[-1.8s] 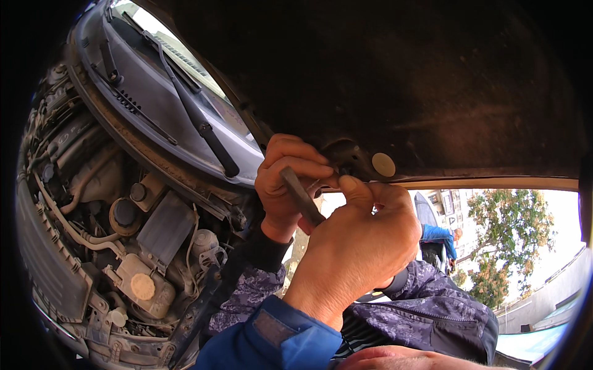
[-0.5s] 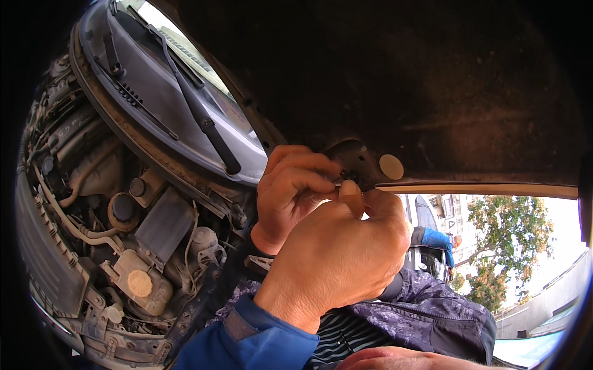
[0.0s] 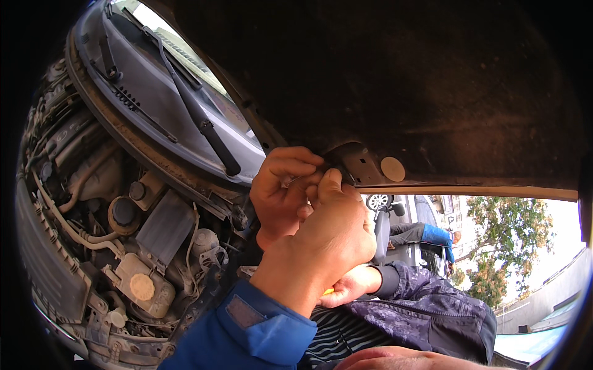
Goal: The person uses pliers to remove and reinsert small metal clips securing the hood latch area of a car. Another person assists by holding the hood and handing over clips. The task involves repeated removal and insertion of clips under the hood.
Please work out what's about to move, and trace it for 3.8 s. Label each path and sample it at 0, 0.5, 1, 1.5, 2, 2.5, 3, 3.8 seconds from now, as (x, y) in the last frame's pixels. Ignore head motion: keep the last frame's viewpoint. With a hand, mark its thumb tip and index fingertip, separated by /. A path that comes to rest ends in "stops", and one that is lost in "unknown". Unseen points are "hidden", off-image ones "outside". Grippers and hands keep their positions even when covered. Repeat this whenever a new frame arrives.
pliers with red and yellow handles: (326, 291) (321, 289) (296, 277) (314, 268) (321, 264) (327, 248) (320, 223) (319, 205)
left hand: (330, 183)/(315, 180) (330, 173)/(316, 170) (321, 160)/(310, 159) (316, 147)/(304, 148) (315, 143)/(301, 145) (328, 142)/(313, 139) (335, 140)/(323, 135) (335, 137)/(328, 133)
right hand: (317, 307)/(296, 278) (314, 302)/(293, 266) (320, 297)/(302, 261) (336, 287)/(323, 251) (342, 281)/(331, 245) (371, 236)/(357, 243) (388, 213)/(342, 230) (378, 223)/(345, 215)

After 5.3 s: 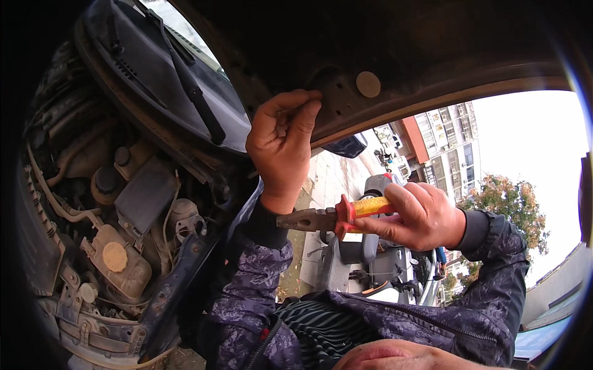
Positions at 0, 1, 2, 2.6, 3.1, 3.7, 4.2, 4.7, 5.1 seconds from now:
pliers with red and yellow handles: (345, 217) (350, 207) (342, 101) (327, 112) (392, 22) (373, 64) (356, 90) (341, 100) (342, 119)
left hand: (309, 107)/(307, 95) (306, 102)/(307, 96) (319, 90)/(312, 81) (313, 88)/(310, 82) (316, 84)/(312, 75) (314, 90)/(309, 83) (322, 93)/(311, 86) stops
right hand: (387, 214)/(353, 217) (394, 210)/(362, 209) (414, 147)/(366, 118) (394, 156)/(339, 131) (441, 104)/(426, 44) (430, 132)/(401, 88) (414, 139)/(378, 107) (406, 148)/(367, 121) (402, 162)/(362, 143)

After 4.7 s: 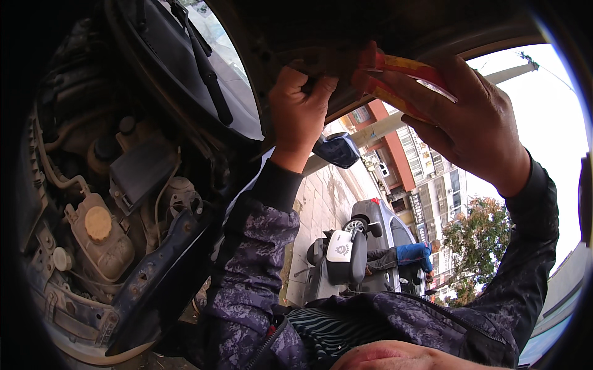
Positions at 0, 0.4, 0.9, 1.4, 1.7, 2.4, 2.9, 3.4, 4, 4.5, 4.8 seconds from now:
pliers with red and yellow handles: (365, 68) (369, 77) (355, 62) (360, 72) (350, 65) (343, 65) (346, 65) (430, 25) (365, 56) (348, 64) (345, 70)
left hand: (336, 77)/(326, 75) (334, 81)/(327, 73) (331, 77)/(325, 76) (328, 76)/(323, 75) (332, 81)/(324, 75) (337, 83)/(328, 76) (335, 69)/(332, 66) (330, 69)/(328, 63) (331, 70)/(327, 67) (326, 76)/(321, 74) (324, 76)/(323, 75)
right hand: (417, 116)/(390, 79) (416, 124)/(392, 84) (406, 114)/(372, 63) (419, 124)/(389, 86) (401, 114)/(360, 70) (402, 115)/(366, 73) (401, 106)/(360, 68) (456, 91)/(452, 47) (418, 115)/(397, 69) (406, 113)/(368, 66) (403, 114)/(367, 75)

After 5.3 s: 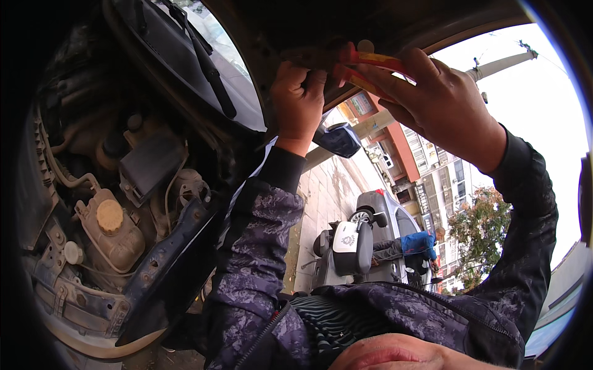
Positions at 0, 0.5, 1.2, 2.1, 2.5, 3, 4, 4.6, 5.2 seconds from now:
pliers with red and yellow handles: (345, 63) (418, 27) (360, 126) (340, 49) (332, 64) (332, 62) (301, 58) (305, 65) (327, 62)
left hand: (320, 70)/(321, 70) (324, 63)/(324, 56) (320, 70)/(314, 65) (319, 62)/(309, 63) (318, 63)/(308, 68) (320, 64)/(313, 63) (318, 64)/(312, 61) stops
right hand: (391, 98)/(351, 61) (444, 93)/(440, 49) (392, 164)/(381, 132) (391, 88)/(356, 60) (385, 99)/(344, 70) (392, 97)/(351, 69) (388, 123)/(363, 75) (374, 106)/(329, 73) (377, 96)/(333, 61)

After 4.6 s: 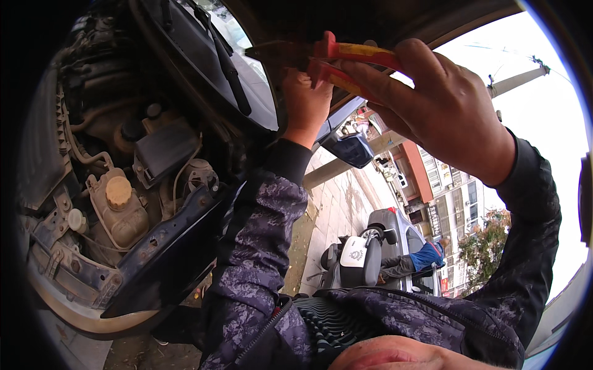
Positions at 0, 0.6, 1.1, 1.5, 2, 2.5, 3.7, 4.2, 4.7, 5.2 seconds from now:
pliers with red and yellow handles: (322, 58) (342, 58) (357, 19) (380, 167) (337, 211) (305, 239) (312, 277) (327, 275) (335, 251) (338, 246)
left hand: (339, 66)/(331, 61) (340, 68)/(331, 61) (338, 66)/(336, 62) (321, 61)/(325, 57) (328, 68)/(324, 61) (196, 118)/(194, 114) (161, 201)/(167, 198) (238, 77)/(256, 83) (286, 64)/(295, 68) (313, 67)/(326, 67)
right hand: (385, 102)/(343, 64) (389, 94)/(347, 55) (410, 89)/(399, 40) (400, 190)/(396, 165) (357, 231)/(349, 209) (332, 266)/(321, 235) (345, 301)/(321, 272) (342, 304)/(335, 278) (351, 291)/(323, 256) (355, 274)/(329, 257)

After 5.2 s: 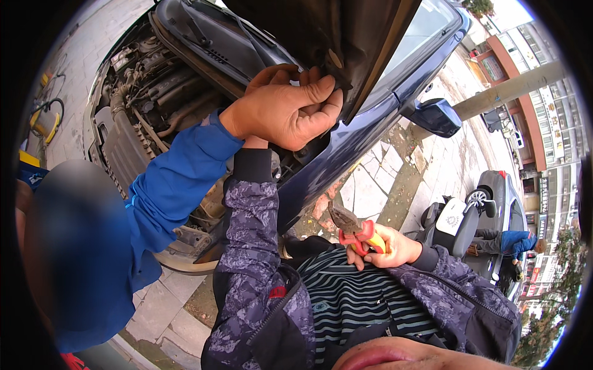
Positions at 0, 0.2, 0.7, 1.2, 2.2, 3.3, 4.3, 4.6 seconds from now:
pliers with red and yellow handles: (358, 234) (364, 227) (367, 221) (371, 220) (367, 220) (361, 219) (362, 225) (363, 226)
left hand: (317, 78)/(325, 78) (327, 90)/(322, 87) (316, 88)/(326, 87) (307, 98)/(313, 87) (311, 79)/(313, 74) (327, 86)/(328, 82) (332, 104)/(316, 102) (334, 108)/(317, 105)
right hand: (367, 260)/(345, 242) (373, 251)/(350, 235) (375, 243)/(352, 229) (379, 242)/(352, 227) (376, 244)/(357, 228) (365, 246)/(343, 228) stops

